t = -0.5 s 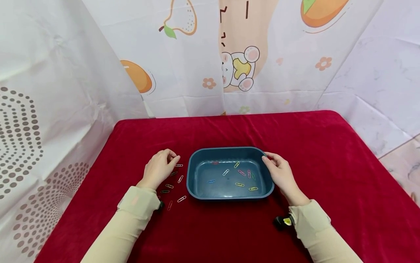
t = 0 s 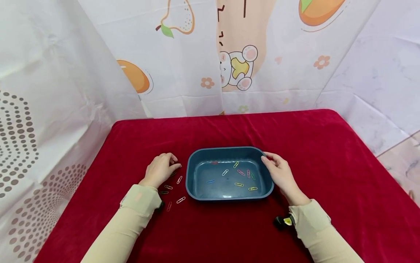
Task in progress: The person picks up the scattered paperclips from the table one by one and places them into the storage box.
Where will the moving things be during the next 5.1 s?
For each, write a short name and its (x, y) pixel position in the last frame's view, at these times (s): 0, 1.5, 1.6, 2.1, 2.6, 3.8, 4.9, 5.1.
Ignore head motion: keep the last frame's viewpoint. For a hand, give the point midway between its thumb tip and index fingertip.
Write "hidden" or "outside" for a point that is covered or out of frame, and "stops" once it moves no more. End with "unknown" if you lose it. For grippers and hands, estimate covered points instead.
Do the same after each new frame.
white paperclip: hidden (177, 163) (177, 163) (179, 160) (184, 154) hidden (202, 174) (202, 174)
left hand: (175, 165) (175, 165) (175, 165) (176, 162) (183, 155) (205, 157) (185, 153) (179, 156)

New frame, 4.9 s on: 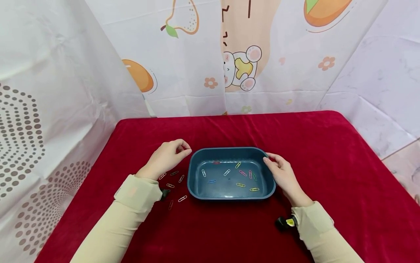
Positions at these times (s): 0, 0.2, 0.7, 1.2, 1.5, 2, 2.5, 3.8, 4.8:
left hand: (188, 152) (182, 155) (170, 164) (163, 174) (161, 177) (161, 178) (164, 172) (186, 155) (210, 154)

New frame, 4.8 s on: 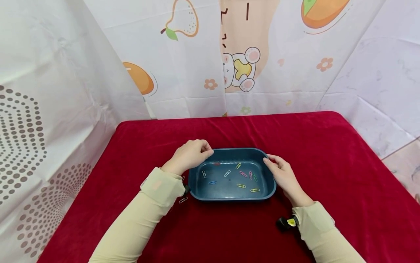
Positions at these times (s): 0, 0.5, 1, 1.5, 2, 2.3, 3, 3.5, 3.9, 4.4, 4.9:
left hand: (210, 155) (217, 157) (218, 162) (218, 160) (208, 155) (196, 155) (180, 165) (175, 173) (173, 174) stops

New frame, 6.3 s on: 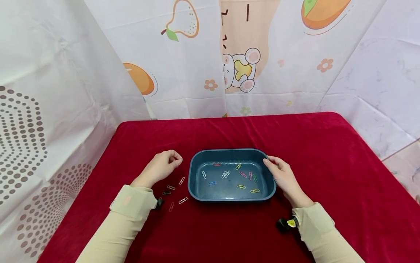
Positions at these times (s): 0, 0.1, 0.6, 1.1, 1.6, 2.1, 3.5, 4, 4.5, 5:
left hand: (178, 162) (179, 161) (186, 160) (194, 163) (200, 172) (204, 181) (197, 173) (189, 165) (184, 167) (182, 173)

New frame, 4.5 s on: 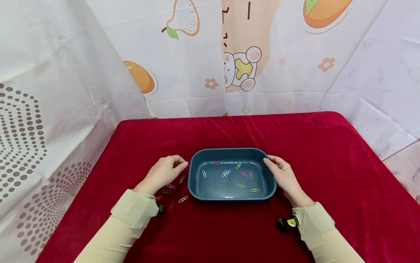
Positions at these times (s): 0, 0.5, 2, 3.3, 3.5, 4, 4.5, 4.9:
white paperclip: (182, 179) (182, 179) (181, 179) (181, 177) (180, 174) (181, 166) (189, 161) (197, 158)
left hand: (184, 166) (182, 172) (179, 178) (178, 177) (178, 174) (180, 165) (188, 159) (196, 158)

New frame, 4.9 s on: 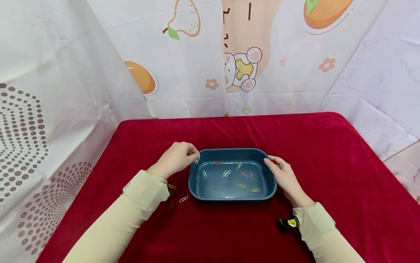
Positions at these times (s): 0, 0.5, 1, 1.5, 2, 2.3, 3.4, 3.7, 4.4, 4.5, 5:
white paperclip: (198, 159) (207, 160) (214, 171) stops
left hand: (196, 158) (205, 158) (208, 161) (205, 160) (193, 161) (188, 163) (185, 189) (186, 194) (185, 201) stops

